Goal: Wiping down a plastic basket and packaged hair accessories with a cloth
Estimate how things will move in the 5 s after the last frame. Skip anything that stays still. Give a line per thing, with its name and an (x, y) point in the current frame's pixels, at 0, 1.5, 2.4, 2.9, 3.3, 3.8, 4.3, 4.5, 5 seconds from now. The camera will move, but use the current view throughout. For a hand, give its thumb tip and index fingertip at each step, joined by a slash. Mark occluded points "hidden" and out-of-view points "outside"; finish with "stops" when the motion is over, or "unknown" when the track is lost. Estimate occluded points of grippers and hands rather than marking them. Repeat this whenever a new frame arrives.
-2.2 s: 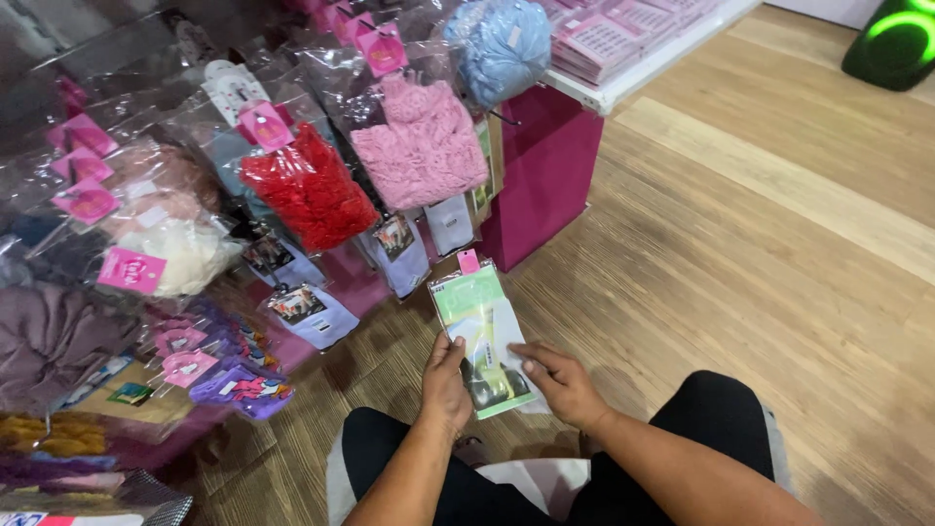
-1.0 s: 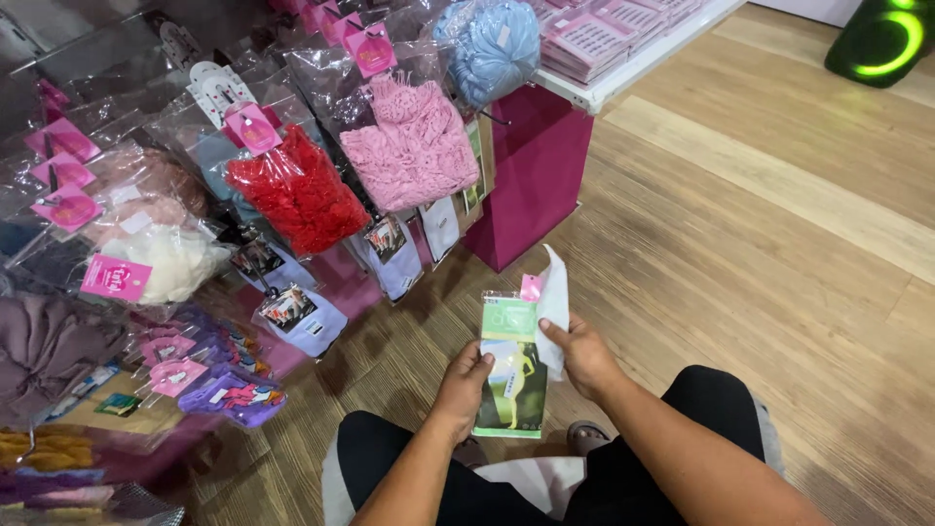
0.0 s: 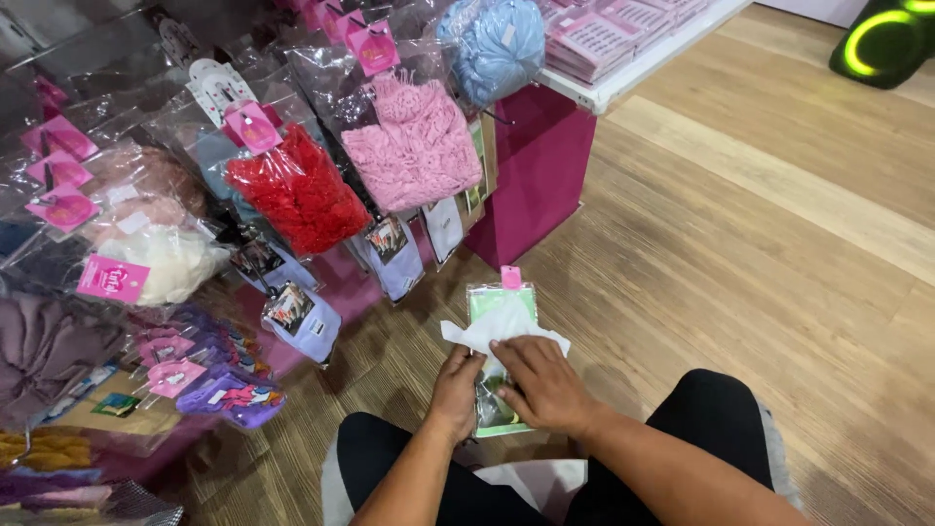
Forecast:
white wiping cloth: (504, 329) (498, 359) (518, 312) (503, 324) (504, 327) (533, 312) (538, 284) (554, 250) (572, 207)
green stocking packet with light pink tag: (500, 361) (463, 320) (520, 375) (497, 347) (483, 334) (511, 352) (509, 311) (516, 266) (534, 232)
left hand: (484, 353)/(486, 333) (445, 353)/(443, 340) (509, 365)/(517, 352) (485, 349)/(487, 335) (469, 342)/(464, 325) (494, 352)/(496, 335) (496, 309)/(492, 305) (504, 264)/(499, 253) (492, 219)/(502, 228)
right hand: (498, 391)/(493, 345) (502, 395)/(503, 390) (519, 350)/(508, 332) (523, 341)/(514, 330) (532, 341)/(524, 331) (538, 328)/(541, 324) (536, 303)/(543, 298) (542, 264)/(548, 262) (557, 228)/(563, 217)

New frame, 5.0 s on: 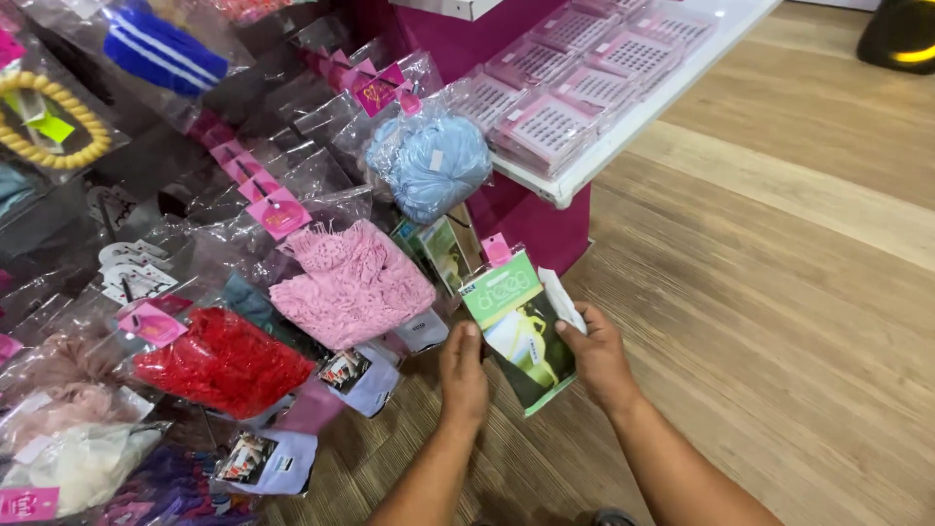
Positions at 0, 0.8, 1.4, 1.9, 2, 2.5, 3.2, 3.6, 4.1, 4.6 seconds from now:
white wiping cloth: (561, 300) (557, 285) (557, 284) (562, 285) (564, 285) (558, 287) (560, 287) (547, 290) stops
green stocking packet with light pink tag: (522, 330) (521, 319) (520, 320) (528, 321) (531, 321) (527, 324) (525, 321) (509, 322) stops
green and tan stocking packet with magenta tag: (451, 251) (447, 258) (458, 252) (476, 262) (477, 263) (476, 270) (495, 334) (511, 405) (518, 418) (518, 424)
left hand: (471, 327)/(484, 334) (467, 302)/(457, 288) (461, 255)/(447, 234) (467, 283)/(457, 250) (472, 287)/(463, 251) (464, 263)/(463, 237) (480, 293)/(481, 273) (472, 360)/(482, 344) (492, 362)/(498, 364) (511, 366)/(506, 375)
right hand: (547, 325)/(552, 311) (551, 308)/(553, 297) (543, 308)/(548, 294) (552, 310)/(559, 296) (554, 310)/(561, 297) (546, 312)/(553, 299) stops

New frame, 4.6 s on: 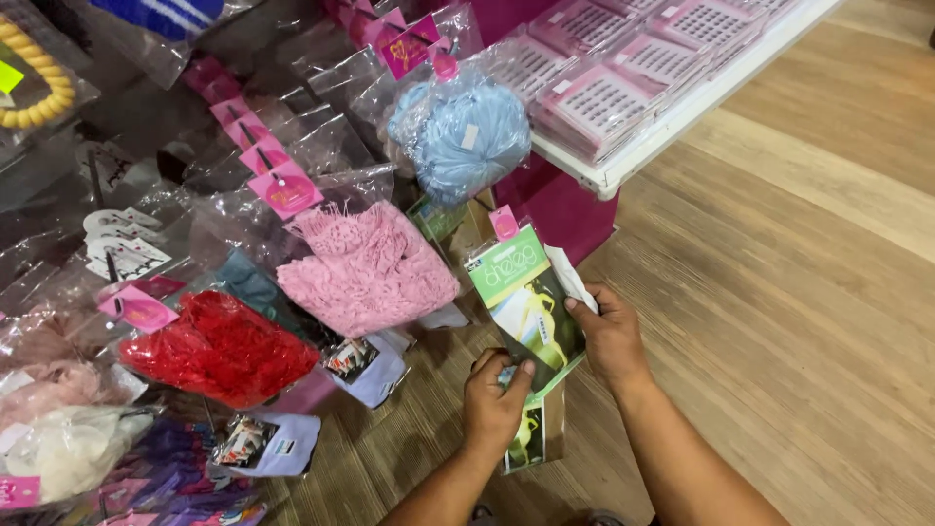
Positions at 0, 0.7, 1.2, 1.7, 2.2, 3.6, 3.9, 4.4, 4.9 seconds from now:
white wiping cloth: (570, 278) (569, 270) (519, 248) (497, 234) (488, 235) (491, 273) (471, 233) (466, 231) (572, 365)
green stocking packet with light pink tag: (527, 311) (522, 307) (516, 310) (518, 308) (513, 310) (490, 259) (476, 259) (480, 254) (484, 249)
green and tan stocking packet with magenta tag: (532, 427) (534, 421) (534, 420) (535, 414) (536, 413) (517, 385) (524, 382) (510, 398) (539, 422)
left hand: (527, 364)/(521, 372) (522, 361)/(517, 369) (521, 361)/(515, 369) (524, 359)/(517, 369) (523, 361)/(517, 370) (500, 318)/(500, 325) (504, 330)/(506, 323) (482, 376)/(487, 352) (488, 379)/(489, 354)
right hand: (567, 301)/(566, 292) (566, 299)/(564, 284) (531, 271)/(531, 233) (498, 259)/(500, 219) (489, 263)/(489, 224) (496, 299)/(491, 261) (479, 267)/(482, 214) (486, 263)/(476, 215) (589, 402)/(584, 379)

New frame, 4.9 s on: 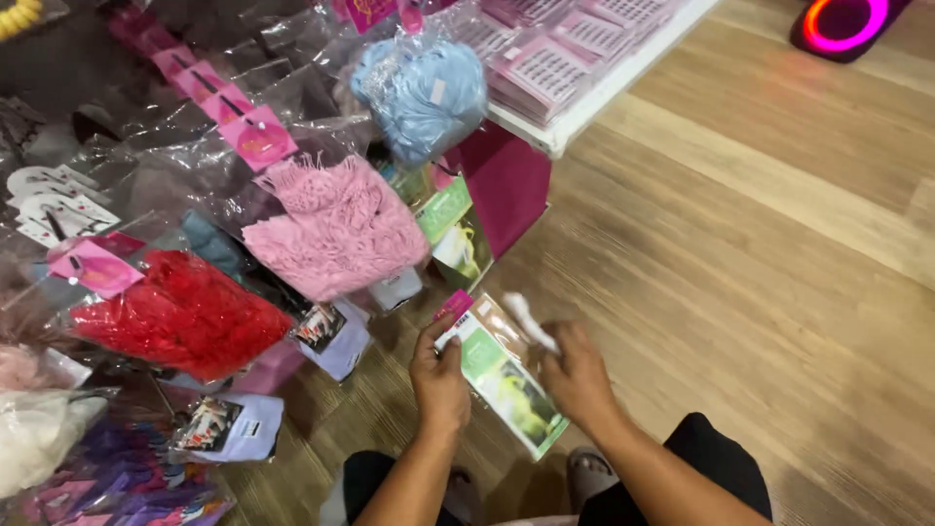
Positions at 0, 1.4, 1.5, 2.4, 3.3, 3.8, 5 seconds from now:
white wiping cloth: (529, 321) (456, 396) (453, 393) (479, 390) (482, 384) (451, 404) (463, 429)
green and tan stocking packet with magenta tag: (504, 376) (455, 367) (455, 370) (478, 381) (476, 380) (470, 375) (464, 375)
left hand: (453, 341)/(451, 318) (420, 364)/(461, 363) (420, 363)/(466, 354) (466, 409)/(470, 380) (476, 399)/(471, 372) (427, 370)/(481, 386) (444, 383)/(433, 375)
right hand: (546, 352)/(540, 333) (465, 433)/(455, 405) (471, 426)/(460, 395) (509, 393)/(506, 362) (500, 384)/(497, 368) (463, 469)/(451, 441) (477, 482)/(472, 426)

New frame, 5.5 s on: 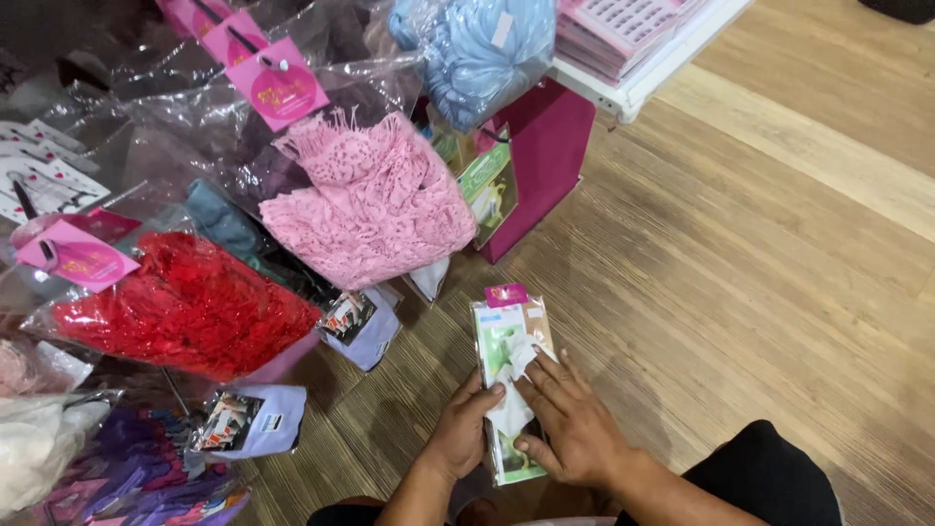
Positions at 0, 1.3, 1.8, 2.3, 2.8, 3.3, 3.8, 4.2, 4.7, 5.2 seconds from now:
white wiping cloth: (513, 387) (528, 343) (524, 322) (521, 334) (516, 365) (520, 374) (514, 388) (492, 420) (510, 435) (515, 415)
green and tan stocking packet with magenta tag: (516, 386) (533, 406) (544, 391) (532, 402) (515, 398) (513, 404) (507, 401) (469, 349) (464, 347) (475, 357)
left hand: (500, 386)/(506, 357) (530, 393)/(534, 373) (530, 373)/(532, 348) (529, 386)/(531, 352) (500, 391)/(516, 356) (504, 399)/(512, 357) (508, 390)/(504, 347) (457, 361)/(450, 331) (472, 363)/(466, 352) (483, 370)/(481, 347)
right hand: (516, 443)/(516, 379) (522, 397)/(529, 339) (524, 384)/(525, 321) (522, 380)/(523, 330) (518, 419)/(522, 360) (517, 432)/(518, 361) (515, 440)/(515, 366) (513, 464)/(495, 419) (534, 443)/(516, 427) (527, 475)/(522, 407)

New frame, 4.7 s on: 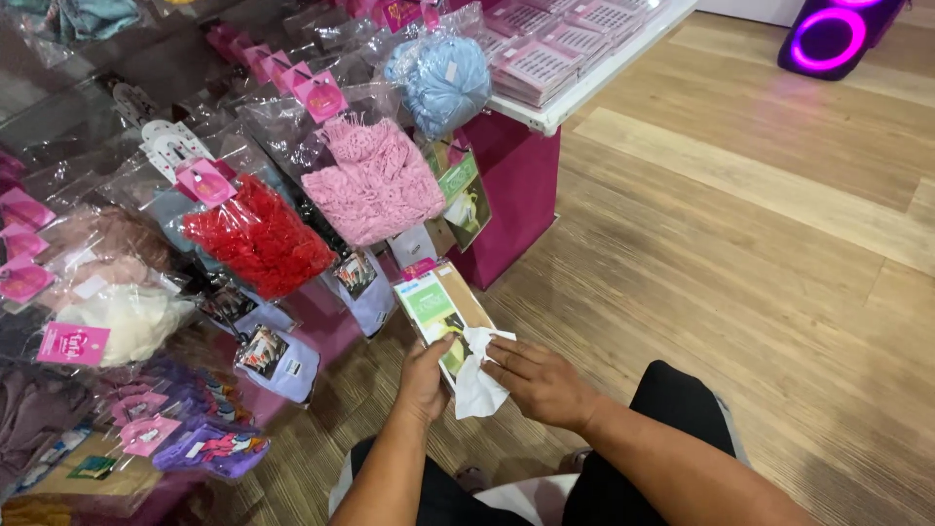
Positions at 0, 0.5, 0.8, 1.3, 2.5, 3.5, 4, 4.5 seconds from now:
white wiping cloth: (479, 373) (484, 359) (505, 323) (485, 366) (449, 408) (455, 385) (476, 351) (495, 326)
green and tan stocking packet with magenta tag: (447, 324) (456, 333) (486, 358) (444, 327) (434, 343) (473, 344) (477, 358) (474, 357)
left hand: (454, 336)/(449, 331) (463, 342)/(461, 327) (491, 369)/(493, 346) (449, 338)/(447, 324) (405, 324)/(449, 308) (464, 323)/(498, 336) (457, 330)/(491, 340) (469, 322)/(478, 304)
right hand: (499, 378)/(484, 366) (494, 404)/(490, 355) (501, 375)/(501, 323) (507, 383)/(489, 361) (464, 455)/(449, 406) (465, 452)/(454, 376) (472, 421)/(469, 351) (488, 380)/(483, 333)

